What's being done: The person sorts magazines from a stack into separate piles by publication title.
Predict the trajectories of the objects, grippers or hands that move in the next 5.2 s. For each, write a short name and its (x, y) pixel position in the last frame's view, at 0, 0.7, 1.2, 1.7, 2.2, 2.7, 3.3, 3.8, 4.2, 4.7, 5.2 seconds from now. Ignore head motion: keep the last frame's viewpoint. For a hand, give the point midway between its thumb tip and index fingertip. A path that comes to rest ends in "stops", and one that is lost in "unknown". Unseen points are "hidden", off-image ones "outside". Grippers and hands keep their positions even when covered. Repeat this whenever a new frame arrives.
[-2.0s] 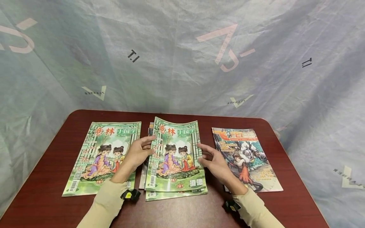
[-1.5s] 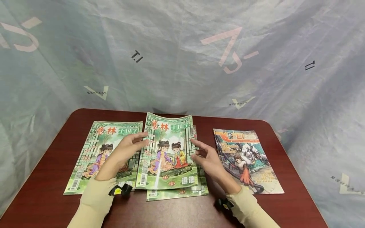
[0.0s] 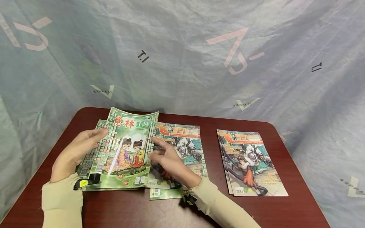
green magazine with two girls on the cover: (125, 151) (115, 154) stops
left hand: (105, 131) (94, 132) (94, 133) (98, 135) (100, 131) (123, 129) (150, 138) (157, 145) (157, 146) (157, 147) (158, 149)
right hand: (149, 147) (140, 150) (141, 152) (140, 154) (145, 149) (169, 145) (191, 146) (202, 148) (203, 148) stops

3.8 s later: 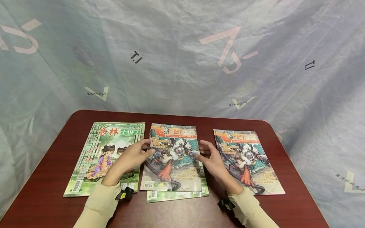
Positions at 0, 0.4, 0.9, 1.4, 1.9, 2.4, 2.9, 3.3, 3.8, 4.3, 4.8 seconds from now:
magazine with orange title and fantasy cover: (172, 156) (172, 156) (175, 156) (178, 157) (178, 157) (178, 157) (181, 156) (191, 155) (211, 156) (230, 158) (247, 161)
left hand: (153, 146) (153, 147) (153, 149) (154, 150) (154, 151) (154, 151) (158, 148) (170, 149) (192, 152) (214, 158) (230, 160)
right hand: (199, 149) (200, 148) (200, 148) (202, 148) (201, 149) (201, 149) (203, 147) (213, 145) (230, 146) (248, 149) (263, 152)

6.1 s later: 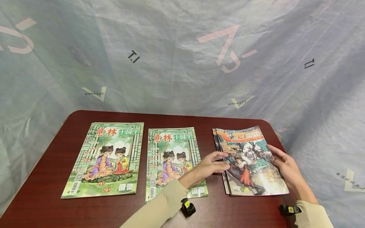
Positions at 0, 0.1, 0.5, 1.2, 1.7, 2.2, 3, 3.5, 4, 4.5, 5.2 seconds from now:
left hand: (230, 161) (229, 162) (229, 163) (226, 160) (212, 160) (188, 150) (159, 147) (158, 148) (158, 149) (158, 149) (156, 151)
right hand: (270, 151) (269, 152) (269, 155) (265, 150) (246, 148) (234, 146) (210, 153) (205, 156) (204, 157) (202, 157) (201, 157)

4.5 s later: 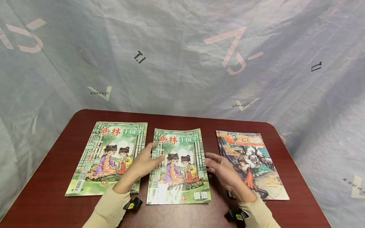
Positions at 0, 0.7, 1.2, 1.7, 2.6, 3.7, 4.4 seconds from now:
green magazine with two girls on the cover: (178, 164) (179, 165) (179, 164) (177, 163) (144, 156) (113, 157) (115, 158)
left hand: (161, 149) (159, 152) (158, 152) (155, 150) (123, 137) (96, 135) (100, 139)
right hand: (205, 158) (204, 159) (204, 160) (203, 158) (172, 153) (141, 153) (144, 155)

